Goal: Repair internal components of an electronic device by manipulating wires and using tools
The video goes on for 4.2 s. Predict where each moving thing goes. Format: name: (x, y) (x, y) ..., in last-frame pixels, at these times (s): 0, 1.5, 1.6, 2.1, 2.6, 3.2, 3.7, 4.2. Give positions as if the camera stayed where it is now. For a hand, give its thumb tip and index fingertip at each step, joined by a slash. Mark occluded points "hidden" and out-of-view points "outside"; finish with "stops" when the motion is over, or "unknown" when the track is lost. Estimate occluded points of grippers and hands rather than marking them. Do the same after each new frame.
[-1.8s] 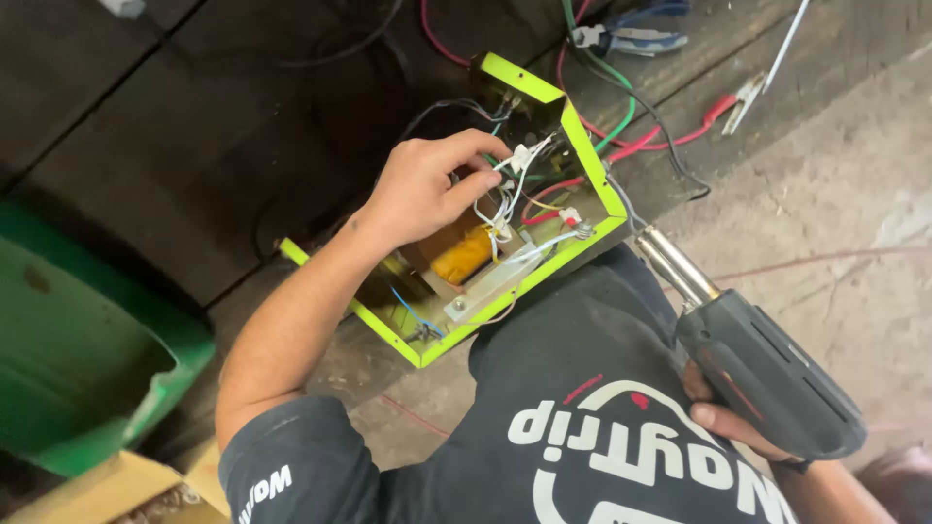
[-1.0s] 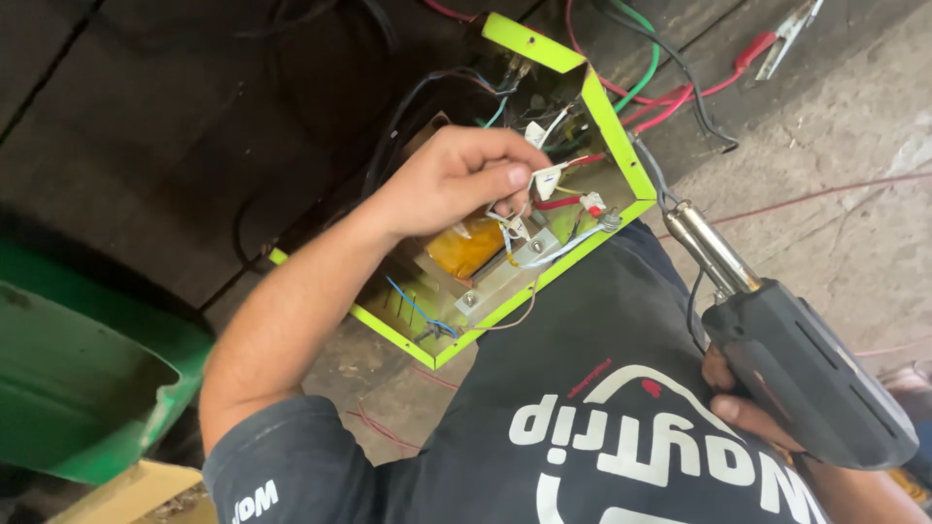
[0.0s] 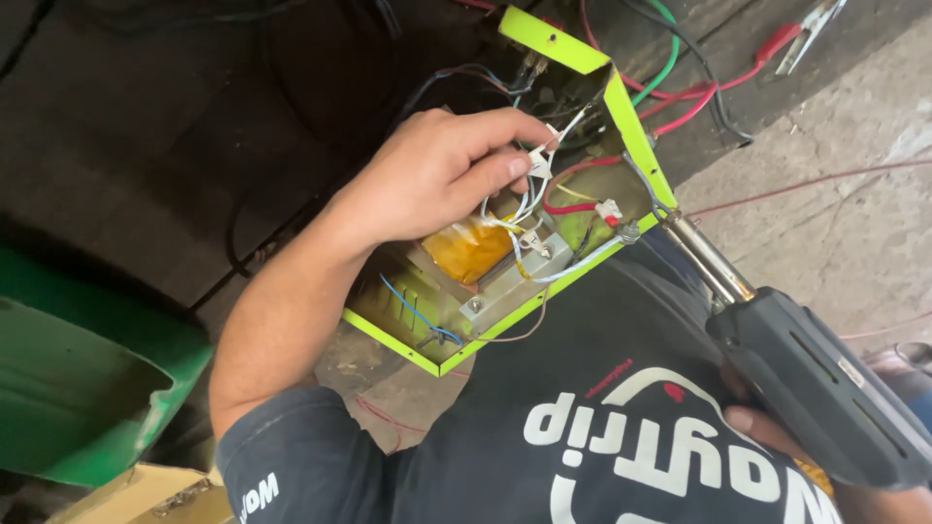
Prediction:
black soldering gun: (808, 378) hidden (801, 395) (828, 401) (819, 398) (805, 381) (811, 381) (814, 371)
white wire with tape label: (539, 163) (574, 155) (570, 174) (609, 179) (575, 183) (604, 176) (571, 175) (603, 152)
left hand: (520, 157)/(552, 145) (540, 162)/(544, 159) (530, 176)/(549, 168) (539, 218)/(563, 214) (556, 225)/(569, 210) (572, 198)/(603, 160) (584, 197)/(580, 144) (542, 174)/(602, 113)

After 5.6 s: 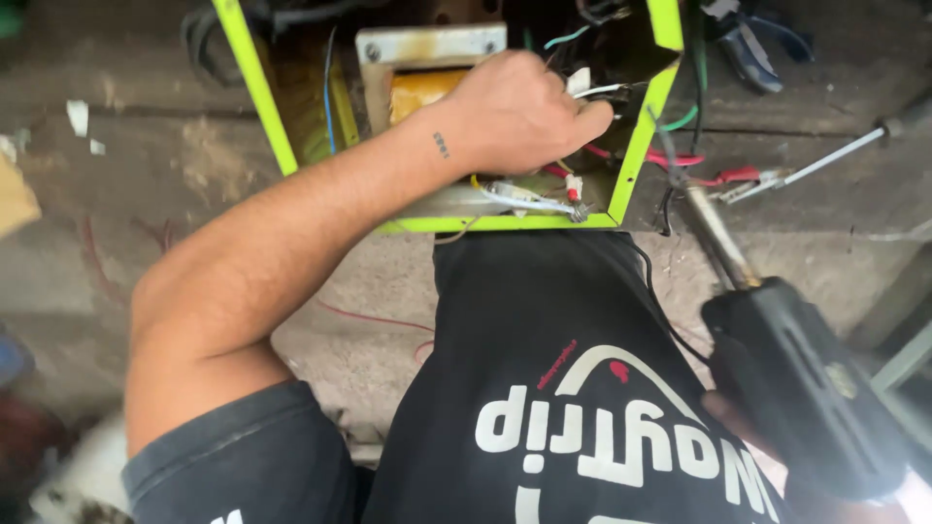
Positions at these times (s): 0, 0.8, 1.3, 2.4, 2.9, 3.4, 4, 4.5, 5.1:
black soldering gun: (794, 376) (562, 371) (601, 363) (606, 365) (602, 367) (613, 358) (579, 362) (601, 363) (591, 398)
left hand: (548, 109)/(560, 120) (579, 109)/(583, 90) (577, 108)/(589, 87) (572, 106)/(584, 84) stops
right hand: (698, 393)/(704, 327) (506, 371)/(532, 380) (532, 366)/(545, 386) (535, 364)/(546, 379) (534, 368)/(545, 377) (537, 353)/(550, 370) (528, 363)/(549, 369) (528, 364)/(539, 384) (533, 370)/(571, 339)

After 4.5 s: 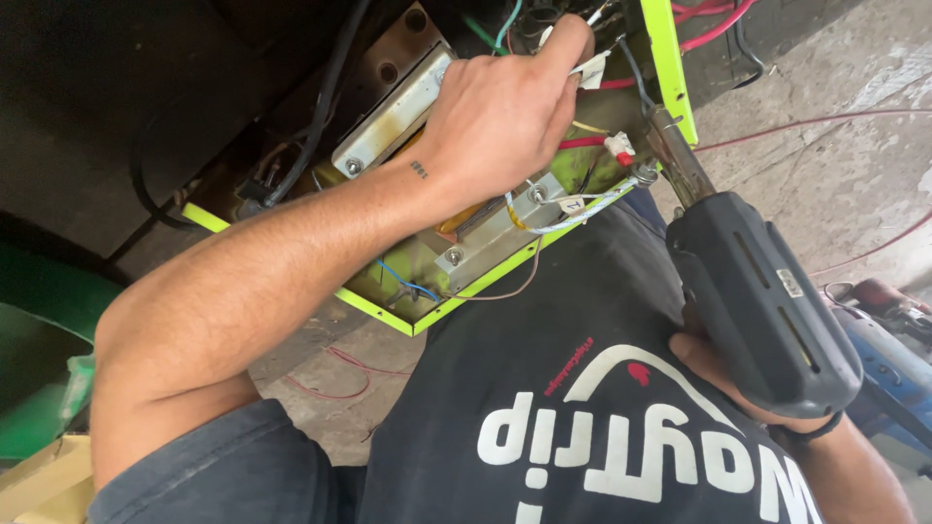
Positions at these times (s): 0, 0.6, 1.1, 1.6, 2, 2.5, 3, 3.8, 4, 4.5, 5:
black soldering gun: (757, 294) (768, 337) (750, 300) (738, 302) (765, 291) (785, 342) (886, 332) outside (930, 214) outside outside
white wire with tape label: (591, 70) (588, 74) (588, 71) (588, 70) (589, 72) (587, 79) (473, 146) stops
left hand: (563, 86)/(566, 58) (559, 89)/(560, 62) (555, 86)/(560, 50) (552, 87)/(558, 50) (553, 87)/(560, 52) (550, 94)/(549, 66) (568, 132)/(561, 87) (352, 387)/(336, 377) (347, 429)/(333, 414) outside outside
right hand: (676, 336)/(700, 348) (685, 336)/(707, 286) (681, 333)/(704, 306) (678, 331)/(700, 330) (677, 329)/(692, 331) (709, 342)/(718, 301) (774, 363)/(780, 346) (901, 224)/(871, 201) (857, 304)/(832, 257) outside outside

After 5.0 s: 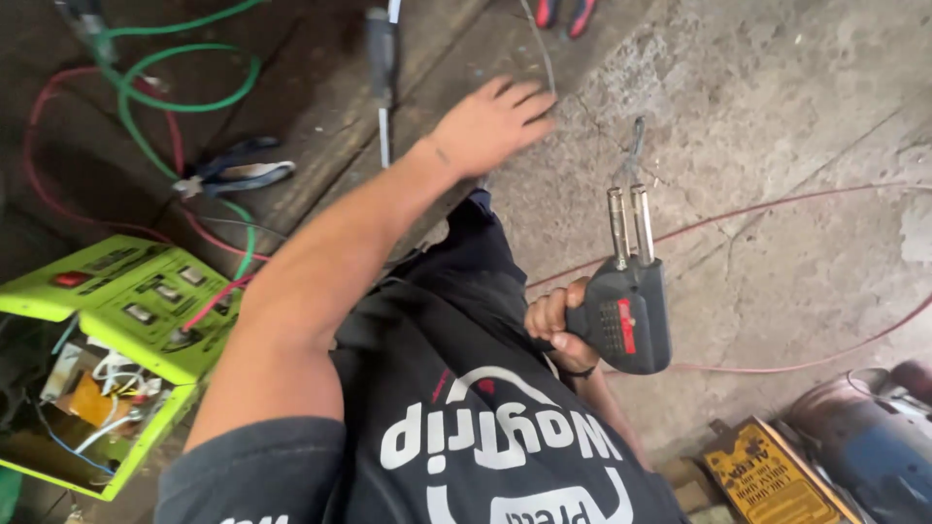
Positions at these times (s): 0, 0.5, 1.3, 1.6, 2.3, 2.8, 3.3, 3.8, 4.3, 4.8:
black soldering gun: (629, 309) (640, 261) (616, 251) (617, 246) (619, 244) (618, 244) (620, 283) (437, 389) (248, 503) (270, 503)
strand of solder wire: (548, 65) (506, 115) (516, 87) (517, 87) (512, 88) (512, 88) (482, 101) hidden hidden hidden
left hand: (515, 134)/(547, 127) (504, 108)/(511, 109) (495, 78)/(500, 74) (498, 80)/(503, 78) (492, 82)/(496, 79) (493, 82)/(496, 80) (444, 132)/(464, 99) (78, 443)/(85, 429) outside (23, 452)/(26, 442)
right hand: (555, 336)/(570, 304) (611, 325)/(606, 291) (596, 312)/(585, 283) (597, 308)/(586, 277) (600, 306)/(588, 276) (600, 306)/(588, 275) (598, 347)/(589, 327) (430, 450)/(413, 423) outside/(240, 496) (243, 523)/(260, 504)

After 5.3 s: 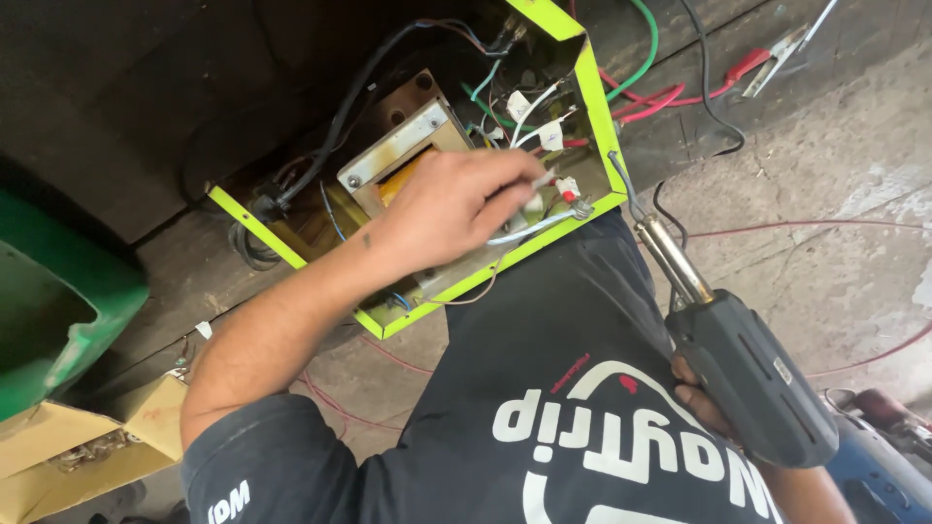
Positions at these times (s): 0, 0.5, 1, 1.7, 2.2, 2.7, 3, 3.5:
black soldering gun: (748, 371) (727, 355) (749, 378) (733, 354) (750, 371) (765, 372) stops
left hand: (530, 191)/(539, 187) (543, 200)/(524, 186) (524, 137)/(514, 135) (512, 142)/(537, 134) (535, 137)/(534, 119) (524, 131)/(531, 113) stops
right hand: (690, 389)/(681, 361) (699, 400)/(697, 360) (735, 376)/(710, 349) (794, 403)/(776, 381) (757, 418)/(740, 395) (761, 417)/(743, 395) (766, 418)/(749, 397) (764, 424)/(750, 403)

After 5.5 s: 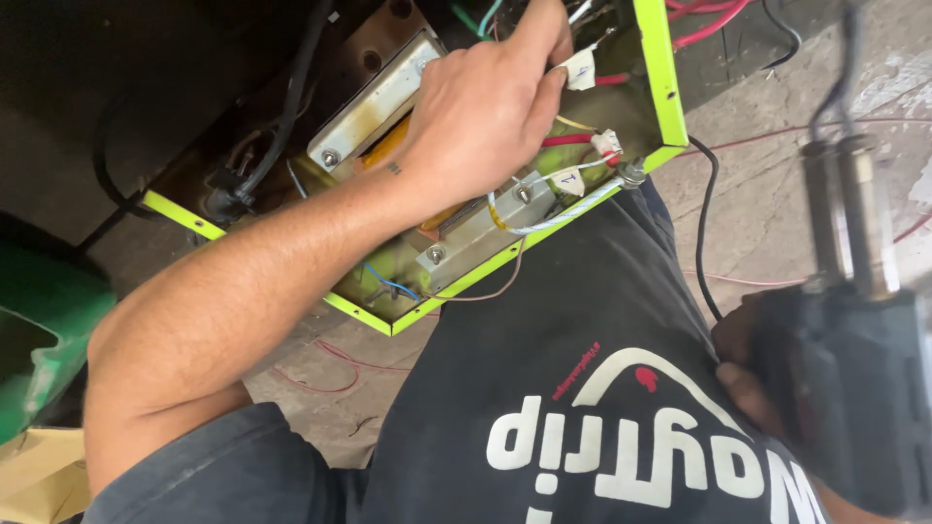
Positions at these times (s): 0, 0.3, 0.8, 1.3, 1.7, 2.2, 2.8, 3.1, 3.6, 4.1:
black soldering gun: (859, 386) (848, 348) (821, 344) (817, 344) (814, 340) (815, 339) (803, 333) (800, 333) (796, 326) (804, 322)
right hand: (723, 363)/(732, 345) (725, 362)/(740, 310) (704, 365)/(722, 355) (702, 365)/(720, 355) (701, 363)/(719, 354) (701, 361)/(719, 353) (698, 354)/(701, 305) (694, 354)/(708, 342) (695, 355)/(712, 348) (704, 351)/(708, 313)

